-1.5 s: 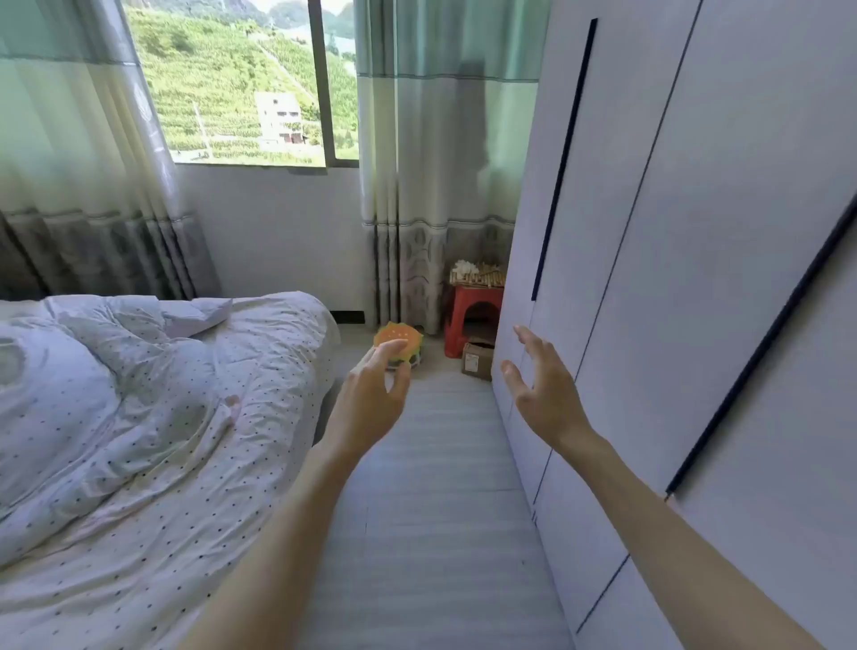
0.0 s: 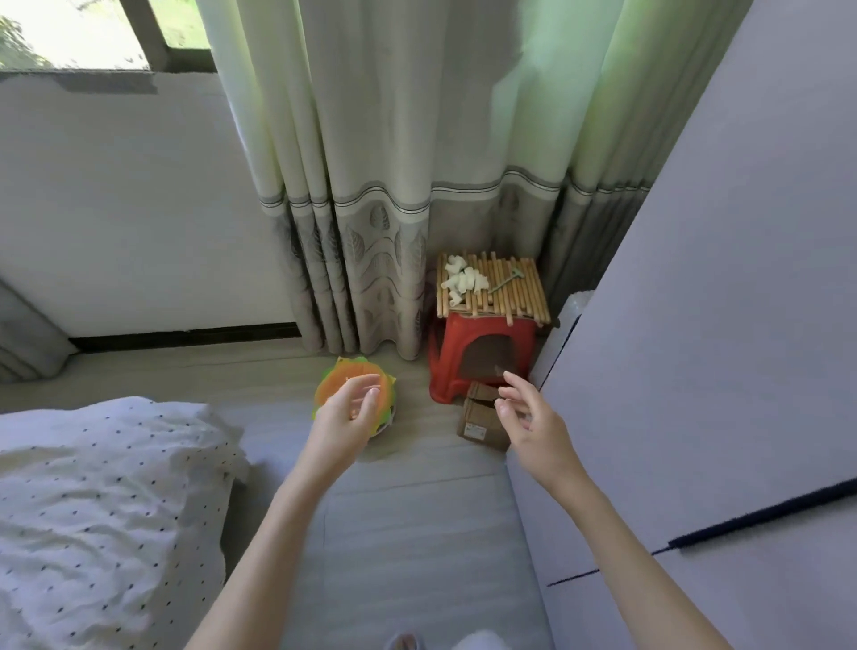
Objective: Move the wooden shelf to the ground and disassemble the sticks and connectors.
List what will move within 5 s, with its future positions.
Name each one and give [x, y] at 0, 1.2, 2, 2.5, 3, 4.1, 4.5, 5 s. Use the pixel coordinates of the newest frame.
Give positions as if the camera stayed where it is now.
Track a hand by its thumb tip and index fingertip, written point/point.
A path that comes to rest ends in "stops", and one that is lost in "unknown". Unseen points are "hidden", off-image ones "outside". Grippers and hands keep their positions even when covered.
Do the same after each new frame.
slatted wooden shelf: [491, 292] [491, 292] [488, 292] [477, 295] [457, 294] [409, 438] [398, 526] [404, 560]
small teal mallet: [506, 281] [506, 281] [505, 283] [495, 285] [481, 284] [412, 454] [382, 554] [382, 578]
bundle of wooden sticks: [498, 287] [498, 287] [493, 286] [484, 289] [468, 289] [409, 443] [392, 535] [394, 569]
large bunch of white connectors: [465, 283] [465, 283] [461, 295] [448, 293] [427, 279] [416, 388] [424, 473] [436, 532]
small bunch of white connectors: hidden [458, 274] [452, 306] [435, 305] [403, 290] [388, 371] [405, 437] [435, 496]
small bunch of white connectors: [455, 265] [455, 265] [455, 265] [445, 263] [437, 246] [471, 379] [483, 491] [472, 576]
left hand: [374, 388]/[383, 378] [443, 251]/[444, 261] [438, 273]/[446, 276] [421, 272]/[434, 276] [406, 248]/[417, 256] [450, 351]/[439, 366] [477, 444]/[459, 459] [480, 535]/[464, 535]
right hand: [498, 400]/[500, 371] [537, 250]/[528, 261] [544, 285]/[532, 299] [545, 292]/[528, 299] [519, 308]/[512, 312] [402, 532]/[389, 519] [341, 636]/[340, 615] [338, 612]/[334, 599]

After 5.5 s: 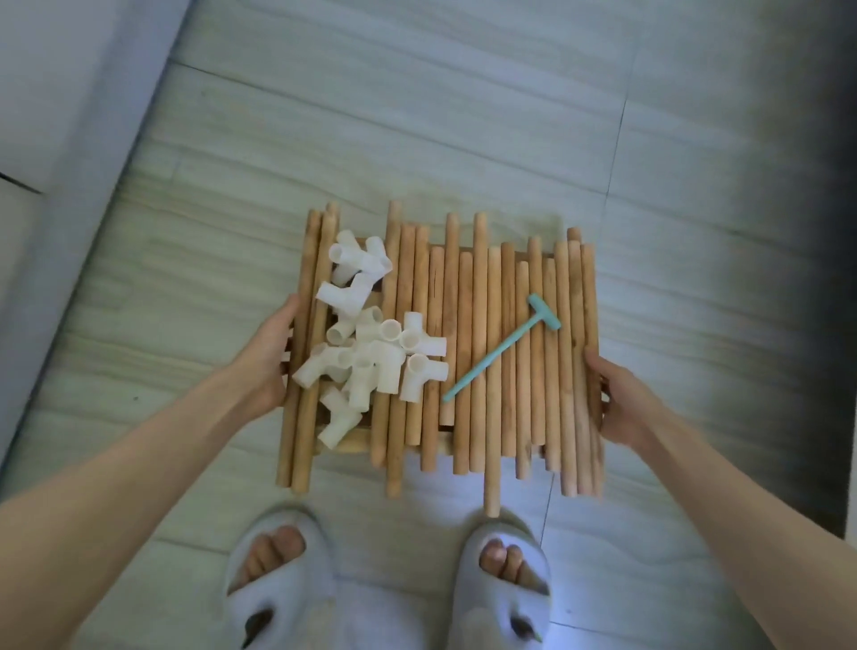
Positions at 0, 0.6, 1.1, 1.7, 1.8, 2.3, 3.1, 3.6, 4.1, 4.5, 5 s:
slatted wooden shelf: [442, 354] [463, 345] [466, 339] stops
bundle of wooden sticks: [475, 351] [488, 346] [485, 335] stops
large bunch of white connectors: [379, 355] [398, 333] [398, 353] [397, 335] [399, 333] [402, 326] [179, 308] [189, 241] stops
small bunch of white connectors: [340, 415] [359, 381] [364, 387] [364, 387] [364, 387] [364, 387] [364, 387] [364, 387] [364, 387] [376, 373] [369, 376]
small bunch of white connectors: [356, 264] [377, 255] [377, 258] [377, 258] [377, 258] [377, 258] [377, 258] [377, 258] [365, 266] stops
left hand: [302, 293]/[334, 321] [334, 295]/[360, 319] [379, 396]/[353, 316] [389, 372]/[391, 302] [383, 367]/[389, 302] [389, 355]/[383, 296] [169, 327]/[163, 300] [208, 330]/[207, 311] [372, 421]/[391, 344] [366, 407]/[393, 365] [345, 414]/[380, 384]
right hand: [577, 349]/[568, 366] [578, 352]/[578, 352] [453, 392]/[475, 328] [392, 366]/[408, 292] [393, 359]/[410, 292] [398, 337]/[412, 295] [178, 306]/[199, 282] [296, 262]/[286, 256] [349, 298]/[354, 223] [362, 306]/[351, 244] [359, 313]/[356, 264]

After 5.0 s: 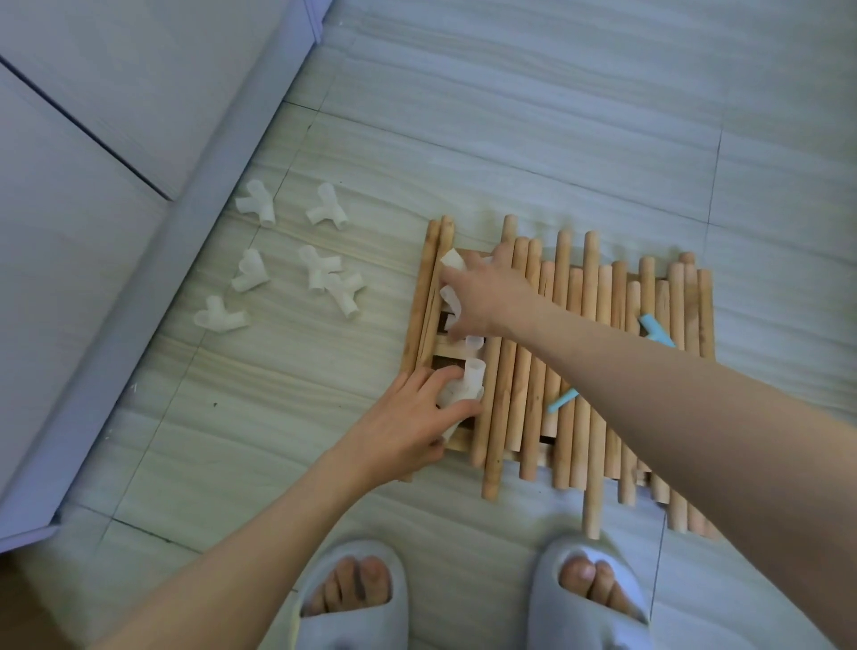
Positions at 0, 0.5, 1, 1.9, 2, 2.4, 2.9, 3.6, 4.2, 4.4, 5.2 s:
small teal mallet: [573, 394] [573, 394] [573, 394] [573, 394] [573, 394] [573, 394] [607, 369] [334, 334] [255, 361] [282, 316] [275, 283]
small bunch of white connectors: [459, 395] [383, 366] [283, 289] [262, 259] stops
small bunch of white connectors: [454, 287] [465, 281] [347, 274] [350, 283] stops
white plastic connector: [474, 342] [474, 342] [471, 333] [466, 319] [459, 292] [311, 290] [261, 257] stops
left hand: [427, 438]/[468, 406] [402, 371]/[392, 344] [260, 280]/[272, 279] [426, 391]/[405, 338] [418, 382]/[403, 342] [316, 374]/[308, 359] [362, 352]/[349, 331] [323, 325]/[330, 322] [227, 355]/[221, 343] [257, 310]/[252, 295] [502, 369]/[486, 314]
right hand: [448, 328]/[446, 279] [450, 316]/[450, 271] [306, 237]/[343, 253] [454, 324]/[449, 303] [434, 294]/[446, 268] [299, 283]/[329, 265] [590, 346]/[601, 390] [364, 359]/[372, 356] [416, 335]/[415, 304] [416, 335]/[414, 301] [646, 378]/[674, 356]

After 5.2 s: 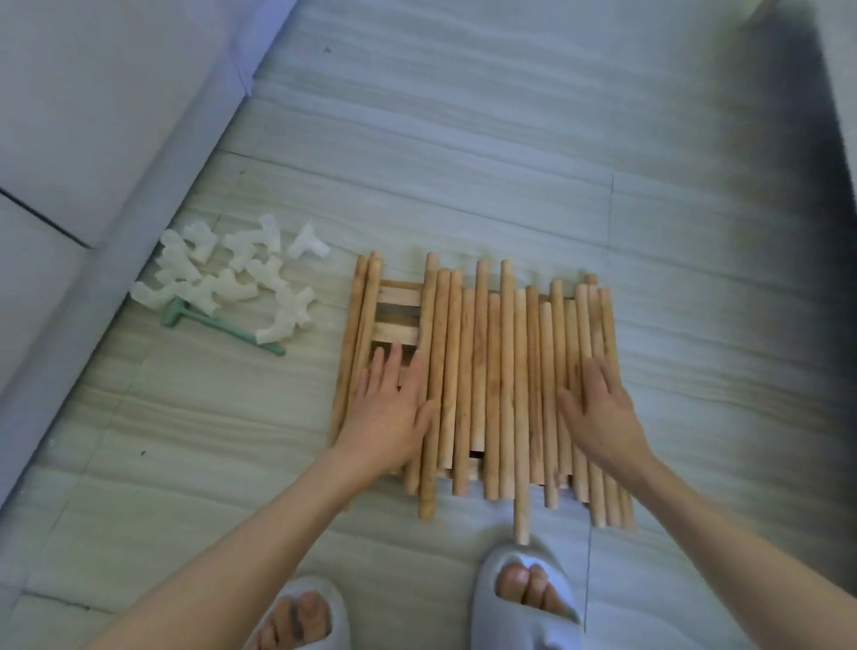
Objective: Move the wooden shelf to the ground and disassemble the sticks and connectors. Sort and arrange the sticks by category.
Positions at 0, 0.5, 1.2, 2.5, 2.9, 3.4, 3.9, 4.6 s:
bundle of wooden sticks: [503, 382] [500, 383] [493, 390] [420, 353] [158, 253] [196, 331] [208, 330] [181, 332]
left hand: [431, 390]/[414, 340] [448, 412]/[442, 360] [431, 359]/[411, 335] [431, 328]/[414, 300] [186, 306]/[153, 243] [218, 376]/[183, 326] [217, 371]/[205, 322] [117, 325]/[119, 296]
right hand: [560, 389]/[584, 367] [551, 394]/[585, 364] [558, 366]/[601, 369] [432, 302]/[412, 324] [166, 260]/[183, 254] [186, 364]/[202, 339] [199, 378]/[193, 336] [191, 389]/[207, 313]

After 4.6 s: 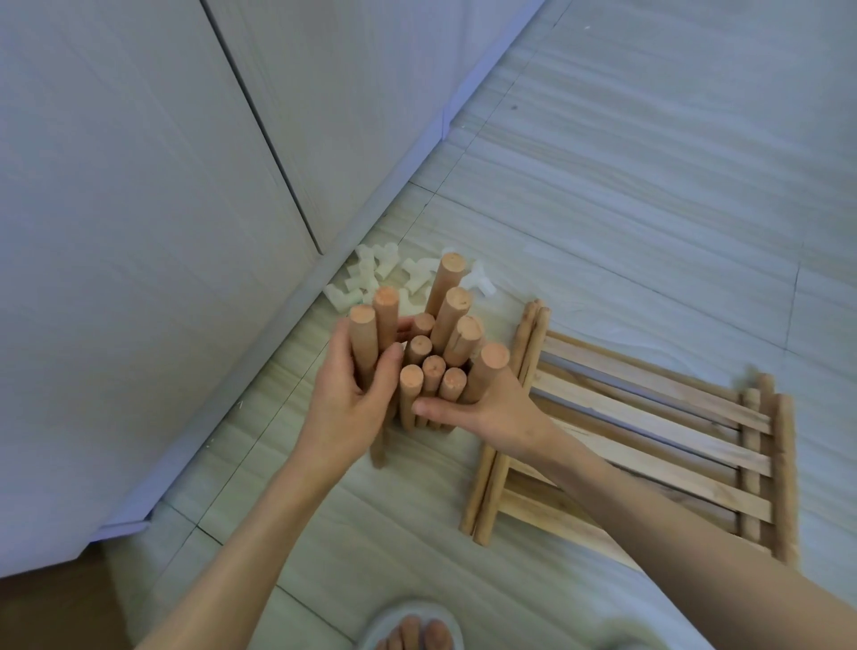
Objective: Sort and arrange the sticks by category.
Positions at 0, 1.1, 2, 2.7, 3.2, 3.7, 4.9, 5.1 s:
bundle of wooden sticks: [431, 355] [437, 343] [349, 393] [335, 421] [324, 393] [323, 401] [367, 471] [374, 482]
left hand: [400, 341]/[399, 316] [449, 300]/[461, 266] [403, 297]/[402, 290] [390, 315]/[389, 309] [386, 251]/[383, 234] [361, 284]/[358, 266] [429, 428]/[425, 426] [457, 466]/[451, 440]
right hand: [413, 404]/[427, 337] [414, 398]/[429, 351] [353, 362]/[345, 358] [380, 354]/[366, 357] [372, 333]/[382, 343] [387, 339]/[384, 342] [542, 351]/[550, 352] [540, 384]/[543, 385]

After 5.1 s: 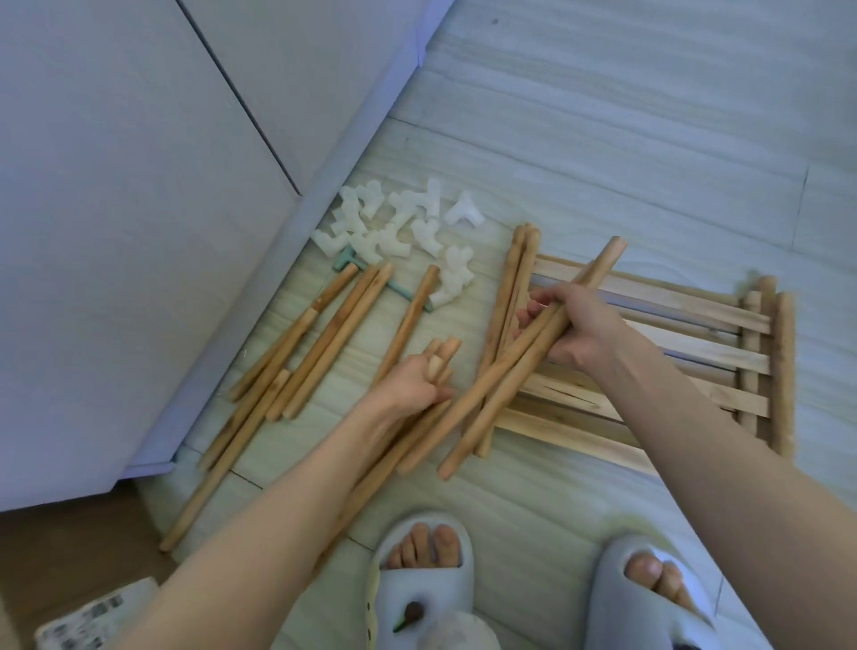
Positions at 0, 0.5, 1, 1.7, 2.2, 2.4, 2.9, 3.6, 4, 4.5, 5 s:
bundle of wooden sticks: [375, 409] [370, 388] [364, 412] [344, 399] [324, 416] [327, 419] [333, 407] [318, 403] [319, 397] [310, 392] [312, 392]
left hand: [454, 390]/[449, 368] [424, 327]/[417, 297] [432, 372]/[430, 356] [376, 383]/[364, 335] [319, 411]/[298, 374] [286, 413]/[247, 395] [322, 327]/[294, 302] [346, 401]/[321, 367] [364, 420]/[350, 378] [392, 456]/[387, 402] [389, 451]/[366, 404]
right hand: [529, 300]/[531, 300] [492, 311]/[489, 313] [463, 336]/[458, 340] [422, 370]/[415, 364] [409, 386]/[410, 396] [401, 382]/[409, 373] [395, 385]/[420, 354] [400, 389]/[414, 360] [416, 365]/[427, 354] [415, 345]/[407, 318] [408, 340]/[401, 335]

